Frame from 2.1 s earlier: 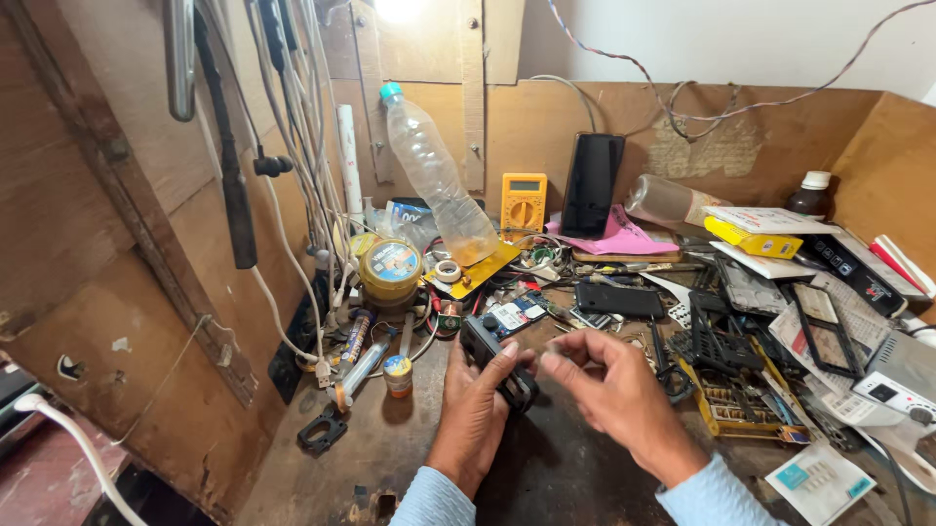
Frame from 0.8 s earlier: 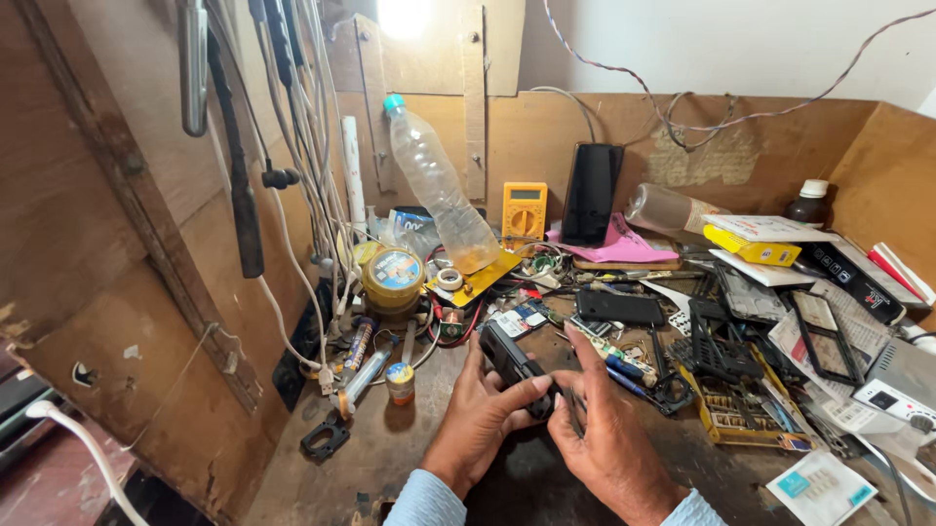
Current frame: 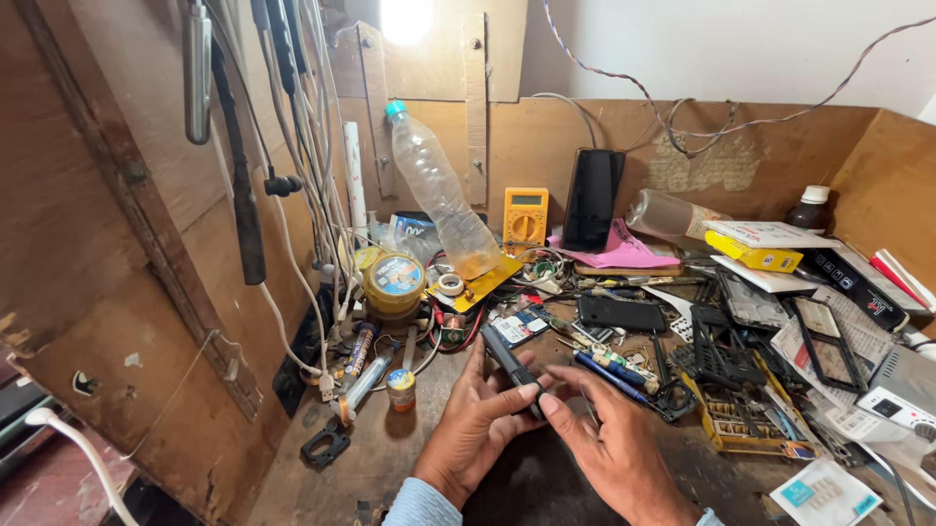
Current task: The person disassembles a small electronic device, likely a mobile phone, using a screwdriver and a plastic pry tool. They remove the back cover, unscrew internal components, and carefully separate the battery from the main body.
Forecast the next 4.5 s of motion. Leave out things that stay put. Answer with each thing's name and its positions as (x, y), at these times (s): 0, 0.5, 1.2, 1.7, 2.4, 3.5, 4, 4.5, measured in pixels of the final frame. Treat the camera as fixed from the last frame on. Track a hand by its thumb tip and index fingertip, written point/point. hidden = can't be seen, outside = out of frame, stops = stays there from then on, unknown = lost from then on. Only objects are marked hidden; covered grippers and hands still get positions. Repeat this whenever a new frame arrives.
black mobile phone body: (510, 368) (514, 372) (543, 360) (535, 361) (534, 372) (546, 372) stops
grey phone back housing: (506, 364) (512, 367) (543, 358) (535, 360) (532, 369) (546, 366) stops
flat pry tool with white label: (574, 419) (577, 416) (621, 444) (615, 445) hidden (612, 391) (612, 391) (621, 384)
left hand: (527, 394)/(493, 328) (533, 400)/(499, 334) (516, 363)/(524, 338) (520, 358)/(535, 340) (516, 361)/(517, 329) (565, 406)/(538, 337) (562, 393)/(520, 336) (558, 399)/(521, 331)
right hand: (549, 401)/(554, 370) (541, 406)/(536, 372) (596, 364)/(578, 384) (592, 387)/(560, 369) (549, 421)/(553, 393) (572, 412)/(575, 406) (574, 406)/(572, 397) (585, 390)/(582, 386)

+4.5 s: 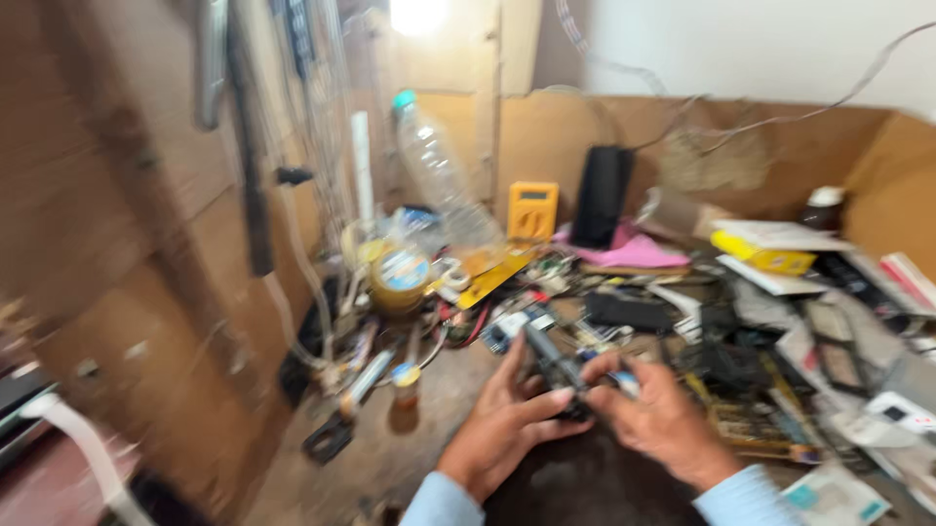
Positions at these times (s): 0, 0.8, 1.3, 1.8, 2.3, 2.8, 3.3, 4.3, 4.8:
black mobile phone body: (553, 373) (549, 385) (548, 382) (547, 385) (546, 383) (543, 386) (527, 376) (527, 391) (519, 404)
grey phone back housing: (554, 365) (556, 348) (588, 315) (629, 344) (628, 347) (630, 354) (630, 354) (630, 354) (626, 341)
flat pry tool with white label: (624, 383) (631, 362) (685, 332) (673, 370) (667, 393) (680, 393) (613, 391) (605, 404) (669, 425)
left hand: (562, 397)/(525, 328) (540, 386)/(522, 337) (536, 386)/(526, 340) (533, 381)/(523, 343) (552, 382)/(545, 355) (548, 386)/(538, 358) (526, 384)/(528, 360) (530, 391)/(526, 371) (524, 395)/(521, 382)
right hand: (589, 389)/(586, 384) (586, 379)/(590, 367) (621, 338)/(622, 334) (637, 387)/(644, 370) (627, 399)/(639, 375) (626, 388)/(643, 371) (593, 391)/(589, 381) (603, 419)/(601, 402) (618, 360)/(618, 354)

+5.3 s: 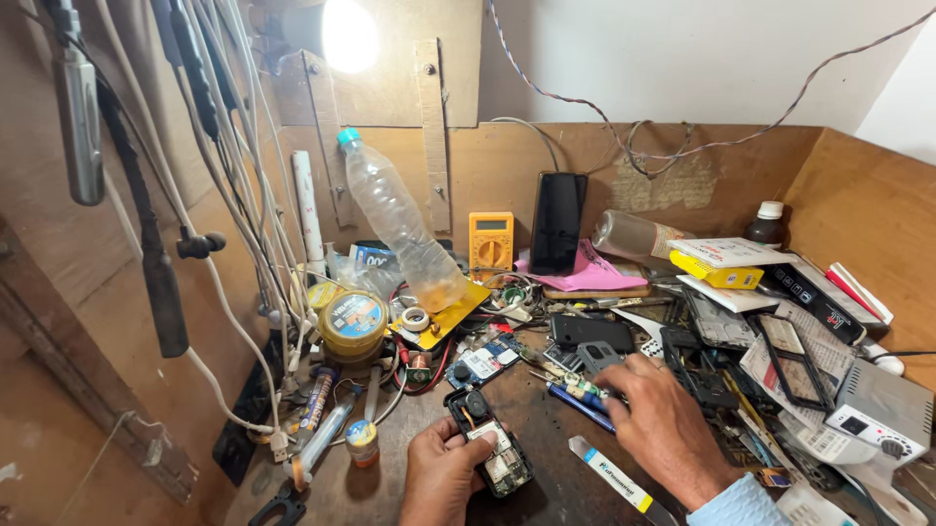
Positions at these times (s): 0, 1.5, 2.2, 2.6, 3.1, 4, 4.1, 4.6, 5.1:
grey phone back housing: (603, 359) (619, 380) stops
blue screwdriver: (584, 409) (573, 424) (549, 454) (591, 401) (589, 437) (579, 441) (581, 441) (573, 446) (591, 463)
right hand: (605, 405)/(600, 383) (538, 427)/(544, 420) (522, 448)/(532, 437) (563, 411)/(569, 396) (550, 434)/(555, 432) (543, 435)/(547, 433) (546, 433)/(550, 435) (535, 438)/(545, 440) (553, 450)/(565, 453)

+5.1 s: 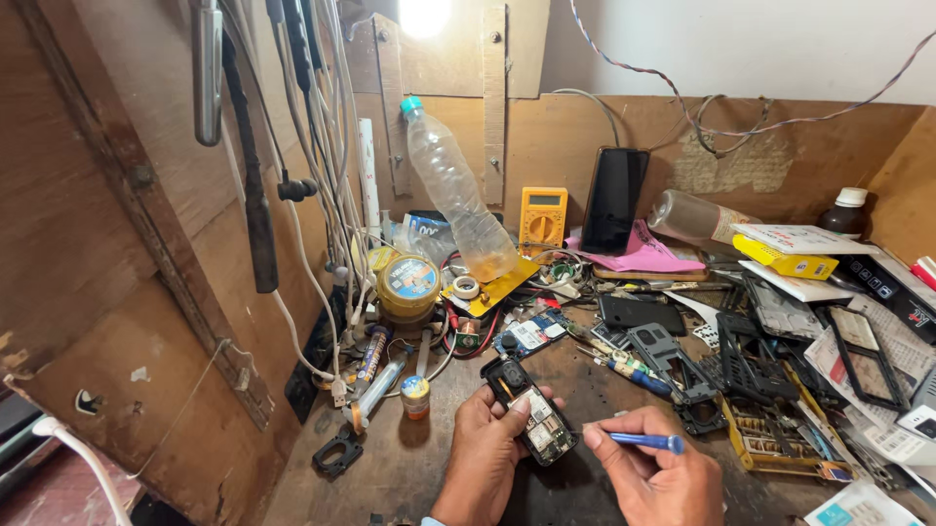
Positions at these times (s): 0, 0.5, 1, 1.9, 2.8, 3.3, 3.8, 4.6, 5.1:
black mobile phone body: (529, 411) (529, 410) (533, 406) (533, 367) stops
blue screwdriver: (636, 438) (636, 420) (636, 420) (618, 417) (585, 475) (590, 489) (609, 437) (578, 460) (566, 477)
left hand: (527, 398)/(530, 384) (527, 396)/(532, 383) (513, 384)/(535, 380) (530, 364)/(536, 340) (528, 357)/(532, 342) (522, 360)/(533, 351) stops
right hand: (593, 427)/(605, 431) (599, 412)/(604, 423) (606, 417)/(605, 420) (577, 415)/(581, 405) (567, 437)/(568, 423) (577, 458)/(572, 427) (573, 423)/(580, 413) (548, 428)/(550, 416) (556, 450)/(545, 420)

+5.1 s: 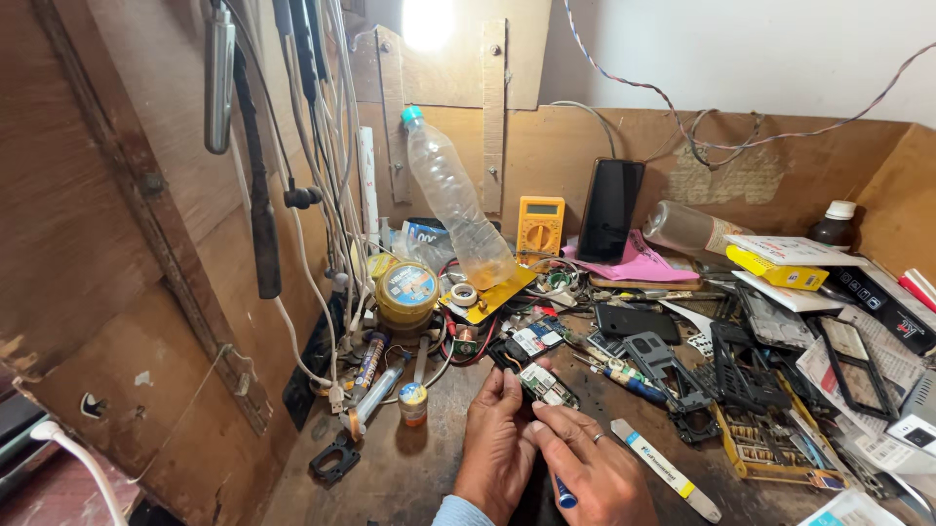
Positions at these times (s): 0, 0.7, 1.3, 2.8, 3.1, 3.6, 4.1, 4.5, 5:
black mobile phone body: (534, 378) (535, 388) (539, 414) (548, 450) (546, 451) (546, 441) stops
blue screwdriver: (562, 485) (633, 411) (637, 398) (585, 361) (582, 352) (615, 351) (619, 351) (592, 342) (601, 343)
left hand: (511, 369)/(529, 356) (510, 370)/(525, 353) (565, 417)/(545, 383) (557, 428)/(563, 409) (557, 425)/(565, 403) (549, 417)/(551, 391) (550, 415)/(556, 389) (549, 419)/(548, 387) (554, 422)/(551, 385)
right hand: (552, 458)/(542, 427) (592, 403)/(596, 392) (605, 393)/(603, 383) (569, 378)/(595, 328) (565, 369)/(586, 318) (602, 362)/(643, 305) (607, 361)/(649, 305) (583, 357)/(606, 300) (597, 344)/(615, 305)

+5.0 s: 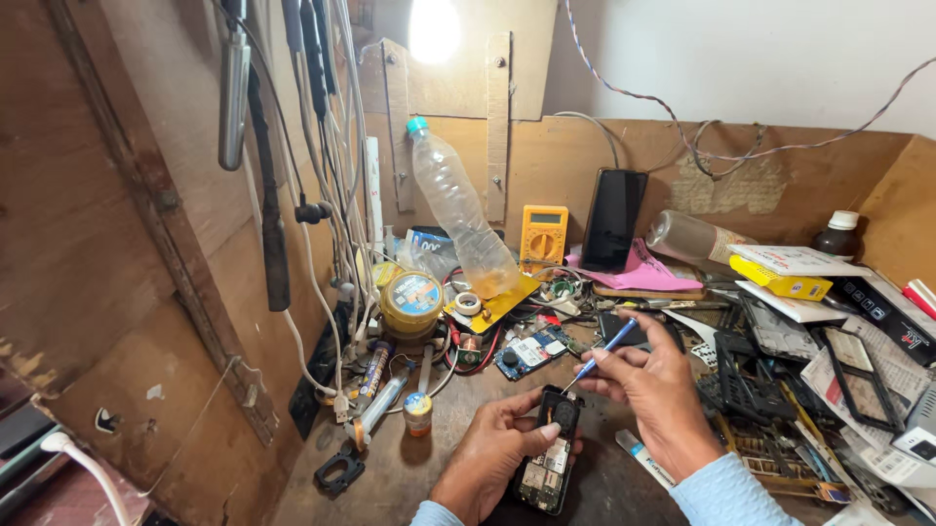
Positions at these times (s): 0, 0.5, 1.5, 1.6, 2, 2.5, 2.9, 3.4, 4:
black mobile phone body: (548, 450) (544, 454) (544, 422) (543, 423) (545, 425) (543, 426) (549, 430) (547, 425) (545, 423)
blue screwdriver: (604, 352) (607, 361) (623, 395) (620, 401) (611, 408) (620, 399) (612, 404) (601, 389) (590, 396)
left hand: (557, 431)/(554, 393) (546, 418)/(545, 376) (523, 394)/(521, 374) (523, 395)/(519, 373) (523, 399)/(516, 370) (523, 397)/(513, 359) (540, 400)/(522, 363) (580, 446)/(525, 363) (552, 426)/(517, 360)
right hand: (600, 353)/(618, 314) (606, 361)/(623, 328) (599, 392)/(610, 386) (594, 397)/(603, 394) (584, 405)/(594, 401) (605, 393)/(614, 392) (601, 395)/(600, 398) (592, 383)/(591, 383) (571, 398)/(585, 426)

